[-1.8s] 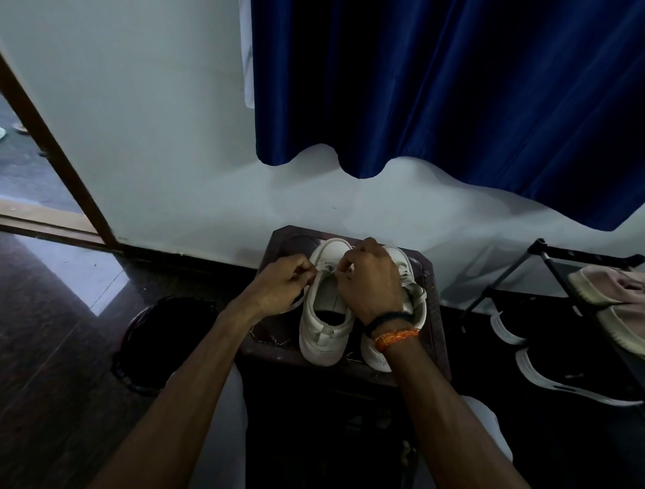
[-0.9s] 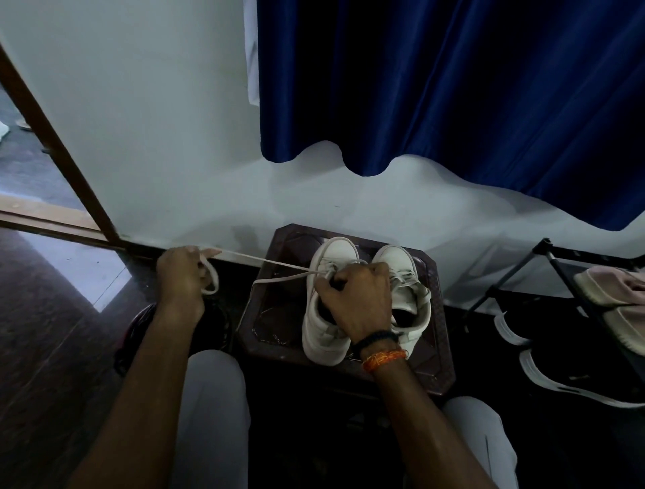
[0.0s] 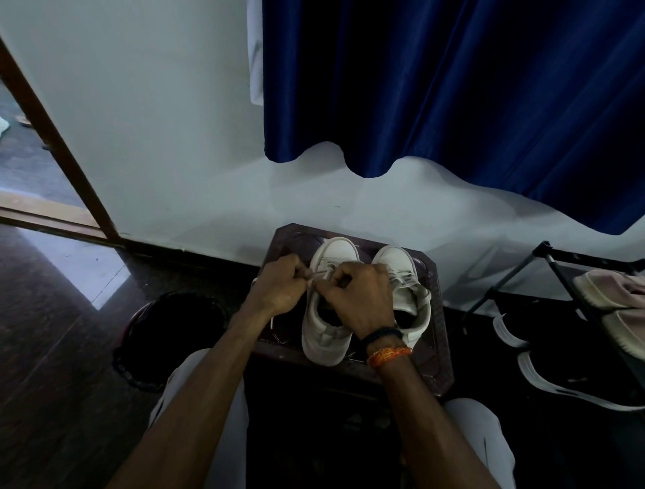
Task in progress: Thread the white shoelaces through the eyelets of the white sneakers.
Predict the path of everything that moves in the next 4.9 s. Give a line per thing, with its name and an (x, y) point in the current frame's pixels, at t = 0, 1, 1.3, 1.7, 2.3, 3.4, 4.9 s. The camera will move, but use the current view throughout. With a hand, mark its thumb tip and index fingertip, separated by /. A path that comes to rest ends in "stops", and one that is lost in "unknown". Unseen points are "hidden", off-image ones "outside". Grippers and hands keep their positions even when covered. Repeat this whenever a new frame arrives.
white shoelace: (316, 274) (296, 276) (295, 279) (300, 277) (309, 258) (309, 253) (341, 259)
left hand: (300, 279)/(303, 278) (272, 292)/(270, 289) (262, 296)/(269, 295) (274, 292)/(273, 306) (299, 235)/(304, 244) (275, 194)/(285, 192) (350, 249)/(353, 249)
right hand: (316, 278)/(333, 294) (316, 274)/(336, 293) (311, 279)/(336, 291) (335, 271)/(343, 267) (354, 273)/(352, 265) (428, 240)/(412, 234) (362, 240)/(366, 240)

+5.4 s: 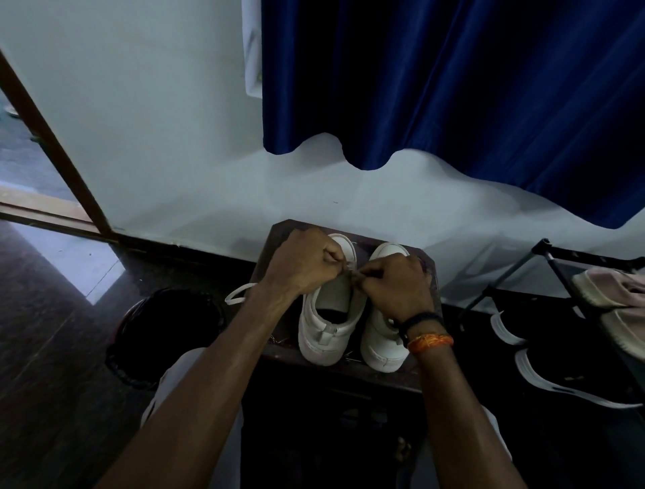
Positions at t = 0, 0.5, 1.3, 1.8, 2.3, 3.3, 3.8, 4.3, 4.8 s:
white shoelace: (346, 265) (269, 284) (271, 284) (270, 285) (272, 284) (362, 285) (344, 278) (373, 278) (338, 272)
white sneaker: (331, 302) (332, 306) (331, 306) (334, 306) (334, 309) (337, 314) stops
left hand: (343, 266)/(345, 265) (345, 282)/(350, 278) (339, 285)/(350, 280) (336, 271)/(350, 270) (335, 283)/(341, 257) (324, 286)/(323, 272) (322, 287)/(313, 268) (320, 290)/(310, 278) (319, 288)/(311, 278)
right hand: (349, 272)/(351, 276) (372, 278)/(355, 279) (370, 277)/(352, 286) (360, 279)/(351, 278) (365, 275)/(361, 276) (423, 262)/(416, 253) (355, 286)/(362, 291) (457, 231)/(465, 246) (363, 282)/(355, 254)

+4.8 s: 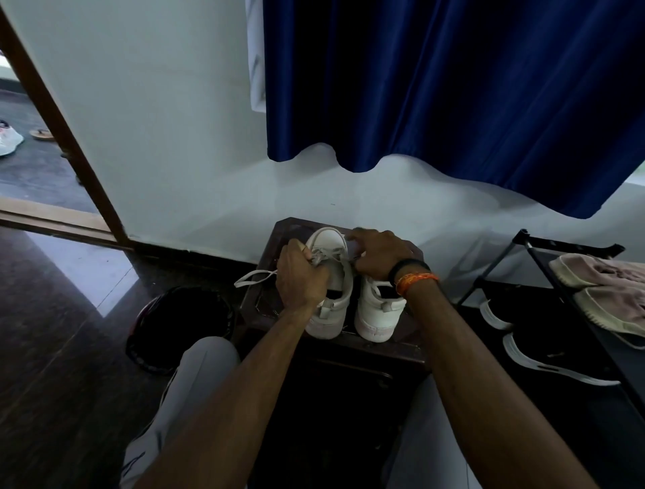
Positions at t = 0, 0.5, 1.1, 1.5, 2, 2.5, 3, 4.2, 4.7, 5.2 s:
white shoelace: (333, 255) (350, 254) (336, 254) (346, 258) (376, 209) (358, 257) (364, 242) (364, 223) (337, 243) (325, 254)
left hand: (316, 269)/(309, 260) (316, 268)/(309, 260) (318, 269)/(314, 259) (320, 266)/(316, 259) (372, 244)/(377, 207) (365, 220)/(359, 212) (368, 243)/(370, 232) (355, 229)/(354, 230) (328, 233)/(328, 237) (313, 266)/(312, 269)
right hand: (354, 262)/(347, 240) (389, 229)/(386, 235) (352, 261)/(353, 253) (377, 242)/(375, 249) (372, 186)/(379, 195) (358, 186)/(370, 201) (368, 187)/(371, 207) (372, 191)/(348, 217) (339, 235)/(339, 234) (333, 253)/(332, 251)

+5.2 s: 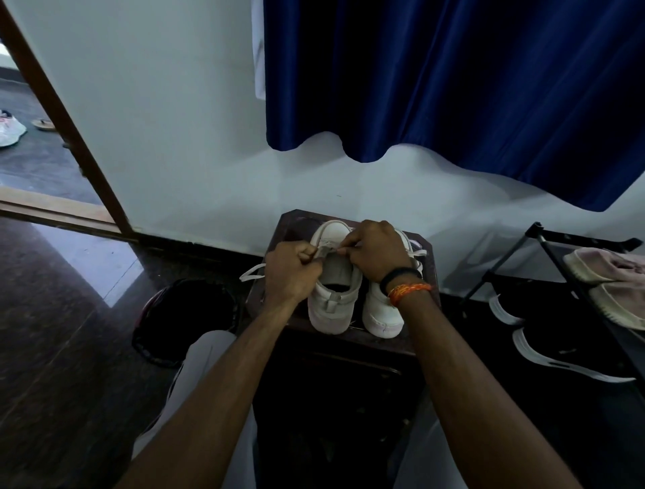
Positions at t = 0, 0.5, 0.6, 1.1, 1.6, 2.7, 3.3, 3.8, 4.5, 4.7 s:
white shoelace: (333, 248) (322, 258) (322, 258) (325, 250) (327, 246) (307, 242) (330, 250) (289, 249) (315, 256) (314, 255)
left hand: (320, 260)/(320, 263) (325, 262)/(322, 254) (325, 262)/(324, 255) (323, 260)/(326, 258) (325, 257)/(326, 260) (267, 230)/(269, 224) (326, 257)/(323, 270) (189, 245)/(205, 248) (322, 259)/(312, 264) (315, 257)/(308, 269)
right hand: (342, 247)/(340, 245) (335, 256)/(328, 251) (332, 259)/(329, 253) (336, 256)/(340, 250) (339, 257)/(338, 237) (357, 259)/(360, 251) (359, 257)/(362, 252) stops

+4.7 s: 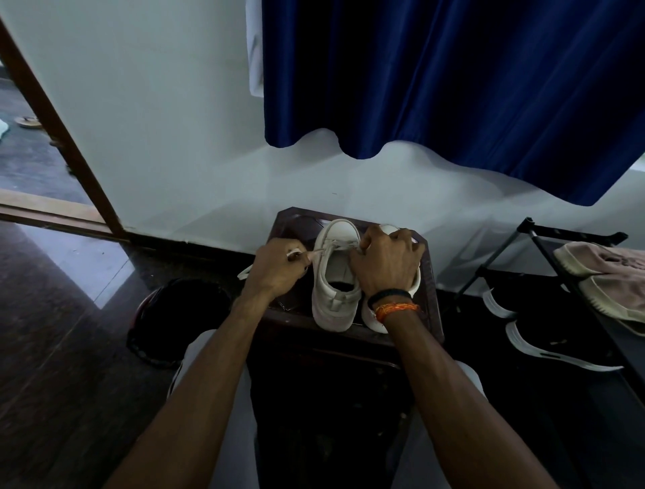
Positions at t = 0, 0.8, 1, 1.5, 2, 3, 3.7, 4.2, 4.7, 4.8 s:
white shoelace: (312, 252) (314, 234) (318, 225) (313, 216) (310, 213) (348, 217) (353, 253) (355, 251) (361, 252) (360, 252)
left hand: (314, 253)/(307, 266) (287, 208)/(303, 216) (285, 163)/(300, 171) (364, 154)/(368, 163) (318, 137)/(322, 136) (361, 222)/(363, 220) (347, 249)/(343, 257) (347, 264)/(350, 261) (345, 259)/(353, 257) (347, 259)/(354, 258)
right hand: (357, 254)/(365, 250) (324, 268)/(332, 273) (328, 268)/(332, 272) (350, 201)/(380, 151) (388, 210)/(380, 217) (366, 217)/(359, 222) (361, 255)/(361, 252) (371, 257)/(369, 254) (377, 238)/(371, 250) (375, 247)/(371, 252)

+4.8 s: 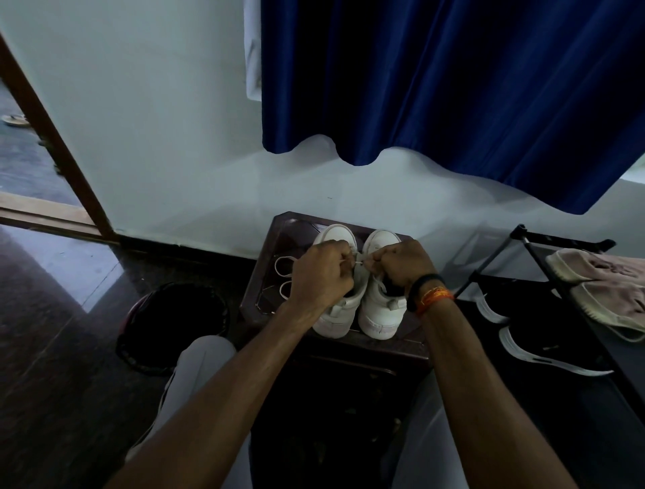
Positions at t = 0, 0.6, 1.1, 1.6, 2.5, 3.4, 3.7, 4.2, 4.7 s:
white shoelace: (358, 258) (373, 258) (353, 261) (394, 266) (381, 257) (358, 258) (366, 258) (369, 243) (345, 251)
left hand: (344, 265)/(351, 264) (345, 266)/(350, 264) (334, 275)/(335, 241) (323, 272)/(317, 264) (323, 267)/(319, 259) (324, 271)/(322, 258) (333, 284)/(342, 272) (347, 278)/(347, 267) (342, 253)/(341, 253)
right hand: (372, 253)/(368, 258) (376, 264)/(362, 259) (404, 245)/(397, 239) (513, 248)/(502, 243) (454, 249)/(446, 252) (384, 260)/(377, 261) (380, 238)/(381, 247) (380, 213)/(368, 210) (362, 258)/(355, 247)

